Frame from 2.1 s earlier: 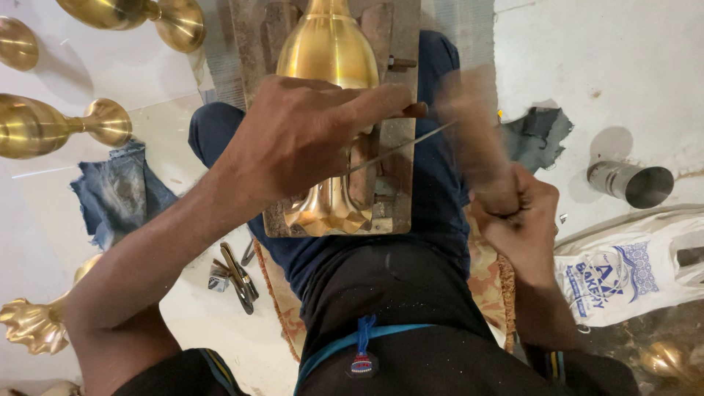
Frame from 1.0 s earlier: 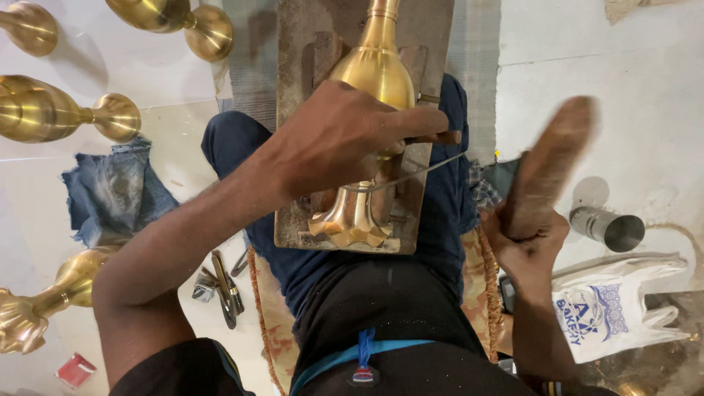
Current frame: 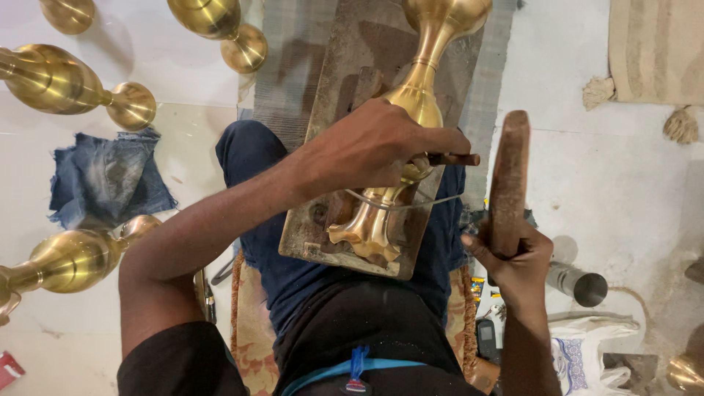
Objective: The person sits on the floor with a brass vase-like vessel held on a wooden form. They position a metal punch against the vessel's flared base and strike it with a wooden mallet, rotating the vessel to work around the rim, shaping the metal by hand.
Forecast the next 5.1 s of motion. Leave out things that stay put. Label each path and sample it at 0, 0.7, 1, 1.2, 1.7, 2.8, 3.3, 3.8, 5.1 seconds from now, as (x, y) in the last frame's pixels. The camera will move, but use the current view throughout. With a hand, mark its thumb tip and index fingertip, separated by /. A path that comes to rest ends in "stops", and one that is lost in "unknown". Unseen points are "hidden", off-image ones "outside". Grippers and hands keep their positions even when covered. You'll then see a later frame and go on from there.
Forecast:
wooden mallet stick: (508, 185) (499, 153) (483, 166) (519, 146) (494, 141) (495, 152) (498, 116) (530, 100) (510, 92)
metal punch: (451, 160) (440, 155) (438, 150) (437, 147) (430, 147) hidden (425, 137) stops
left hand: (409, 160)/(467, 148) (415, 186)/(449, 142) (403, 172)/(433, 140) (413, 166)/(447, 131) (398, 162)/(446, 135) (403, 159)/(432, 135) (401, 166)/(413, 135) (405, 155)/(426, 125) (392, 149)/(419, 124)
right hand: (469, 238)/(484, 238) (511, 204)/(522, 196) (513, 213)/(525, 203) (496, 205)/(506, 195) (528, 201)/(541, 189) (538, 192)/(553, 182) (538, 192)/(551, 170) (532, 181)/(551, 167) (533, 176)/(550, 158)

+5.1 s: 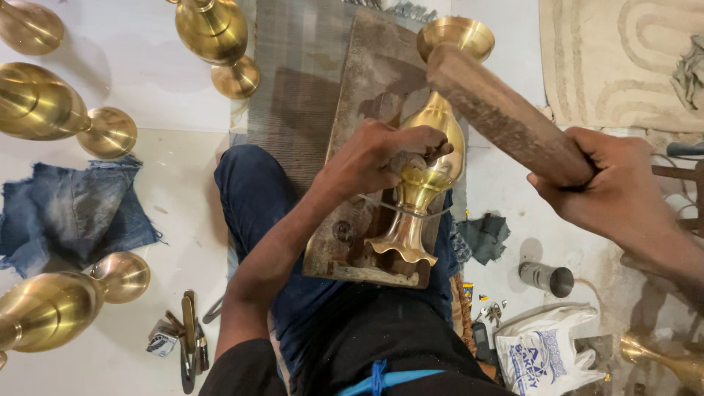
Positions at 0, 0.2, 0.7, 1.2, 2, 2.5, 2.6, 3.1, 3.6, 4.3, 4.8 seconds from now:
wooden mallet stick: (510, 117) (490, 144) (458, 133) (489, 116) (504, 134) (467, 224) (462, 229) (489, 216) (449, 234) (470, 218) (457, 240)
metal punch: (438, 152) (436, 151) (430, 148) (424, 145) (362, 128) (459, 167) (467, 176) (462, 194) (451, 194) (456, 188) (448, 185)
brass vase with fluted rim: (431, 143) (430, 148) (431, 152) (430, 149) (427, 147) (419, 151) (416, 152) (405, 152) (404, 146) (412, 148) (413, 145)
left hand: (402, 167)/(434, 144) (407, 163)/(433, 146) (401, 154)/(410, 152) (401, 162)/(424, 138) (373, 147)/(365, 118) (442, 189)/(471, 155) (431, 196)/(475, 164) (423, 192)/(467, 181) (416, 182)/(461, 177) (419, 187)/(465, 178) (417, 186)/(467, 180)
right hand: (535, 183)/(546, 168) (550, 188)/(561, 170) (533, 176)/(542, 155) (539, 175)/(543, 152) (485, 205)/(498, 195) (432, 258)/(435, 258) (430, 261)/(436, 259) (446, 255)/(457, 254) (437, 272)/(444, 270) (466, 261)/(474, 256) (435, 271)/(442, 270)

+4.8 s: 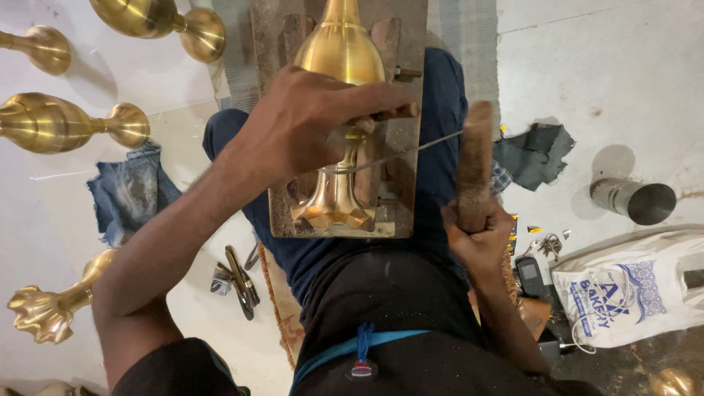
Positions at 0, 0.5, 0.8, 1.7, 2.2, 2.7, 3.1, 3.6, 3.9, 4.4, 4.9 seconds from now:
wooden mallet stick: (475, 167) (462, 148) (470, 160) (525, 133) (534, 151) (603, 42) (572, 99) outside (533, 84) (573, 54) (550, 68)
metal punch: (394, 112) (391, 114) (397, 115) (412, 115) (376, 97) (406, 96) (381, 85) (397, 81) (413, 93) (373, 79) (397, 92)
brass vase with fluted rim: (339, 68) (339, 72) (343, 73) (346, 68) (343, 68) (359, 65) (356, 65) (368, 57) (375, 57) (363, 60) (377, 52)
left hand: (358, 121)/(412, 101) (350, 119)/(397, 97) (368, 131)/(409, 105) (362, 113)/(404, 100) (366, 131)/(375, 79) (376, 112)/(402, 74) (375, 114)/(383, 66) (372, 110)/(381, 62) (375, 100)/(413, 73) (375, 114)/(356, 62) (372, 108)/(391, 67)
right hand: (447, 209)/(456, 207) (473, 203)/(482, 194) (466, 215)/(473, 203) (493, 190)/(504, 185) (466, 208)/(476, 207) (530, 156)/(543, 153) (503, 180)/(517, 175) (535, 133)/(548, 127) (549, 149)/(576, 141) (516, 158)/(532, 147) (582, 131)/(617, 120)

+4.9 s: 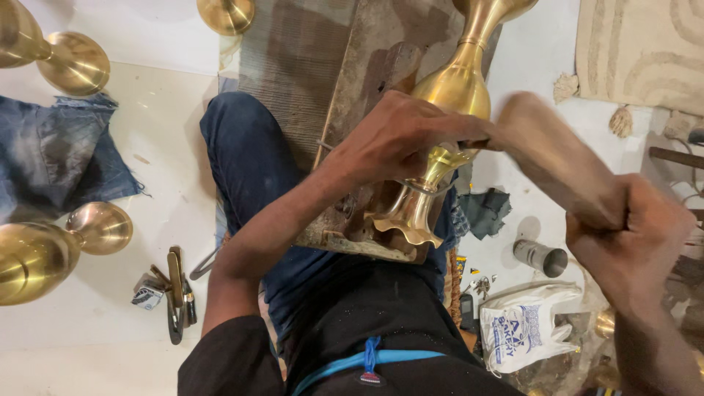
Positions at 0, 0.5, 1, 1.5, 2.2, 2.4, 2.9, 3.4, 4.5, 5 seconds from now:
wooden mallet stick: (561, 160) (572, 121) (554, 139) (591, 112) (574, 161) (572, 155) (558, 110) (588, 49) (527, 61) (473, 96)
metal punch: (473, 143) (455, 116) (459, 137) (446, 122) (467, 150) (438, 94) (432, 111) (459, 116) (431, 114) (402, 97)
brass vase with fluted rim: (451, 105) (448, 114) (446, 111) (452, 115) (456, 107) (450, 116) (453, 119) (453, 115) (451, 117) (453, 122)
left hand: (432, 147)/(489, 124) (434, 127)/(455, 103) (443, 147)/(474, 121) (436, 129)/(451, 111) (434, 139)/(468, 126) (429, 122)/(437, 100) (423, 124)/(431, 98) (440, 131)/(456, 104) (411, 137)/(427, 96) (406, 116)/(403, 104)
right hand: (575, 206)/(599, 205) (541, 195)/(560, 189) (604, 212)/(615, 191) (570, 194)/(588, 183) (597, 224)/(618, 199) (574, 205)/(601, 198) (571, 179)/(597, 168) (605, 139)/(611, 123) (619, 136)/(614, 103) (571, 121)/(562, 88)

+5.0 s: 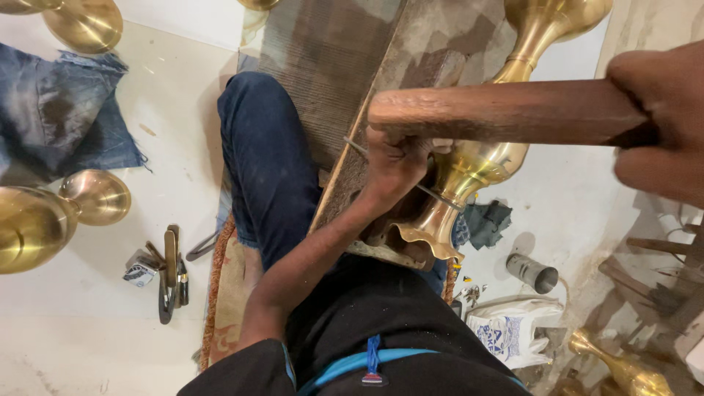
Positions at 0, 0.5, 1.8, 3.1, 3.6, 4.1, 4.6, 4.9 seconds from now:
wooden mallet stick: (512, 113) (369, 212) (455, 192) (524, 219) (477, 226) (479, 228) (456, 219) (506, 228)
metal punch: (441, 105) (414, 84) (433, 151) (489, 186) (497, 177) (486, 185) (473, 182) (496, 181)
brass vase with fluted rim: (489, 137) (482, 123) (471, 127) (456, 127) (463, 123) (460, 116) (446, 114) (465, 123)
left hand: (441, 124)/(441, 112) (425, 98)/(417, 74) (443, 179)/(442, 144) (454, 187)/(498, 175) (455, 167)/(519, 171) (450, 175)/(506, 177) (442, 168)/(477, 171) (463, 182)/(508, 174)
right hand: (609, 153)/(605, 119) (436, 253)/(438, 216) (411, 243)/(413, 232) (487, 251)/(497, 247) (432, 250)/(438, 250) (430, 245)/(438, 243) (437, 243)/(443, 243) (466, 256)/(471, 247)

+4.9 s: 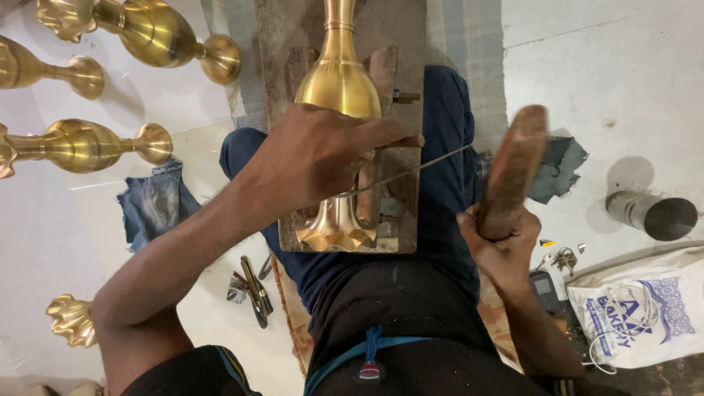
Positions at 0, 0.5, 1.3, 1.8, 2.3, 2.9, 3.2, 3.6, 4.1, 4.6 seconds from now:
wooden mallet stick: (513, 174) (458, 143) (504, 148) (472, 178) (544, 163) (568, 138) (462, 131) (416, 121) (426, 134) (496, 175)
left hand: (367, 157)/(404, 130) (351, 178)/(366, 136) (369, 160)/(389, 136) (358, 142)/(414, 119) (364, 137)/(417, 123) (370, 155)/(402, 126) (376, 167)/(374, 118) (363, 164)/(352, 136) (369, 166)/(349, 140) (377, 155)/(404, 132)
right hand: (467, 224)/(473, 210) (492, 205)/(502, 185) (486, 201)/(499, 184) (440, 221)/(451, 216) (468, 203)/(479, 202) (484, 194)/(494, 193) (509, 189)/(515, 169) (518, 174)/(523, 128) (520, 180)/(525, 144) (480, 196)/(488, 189)

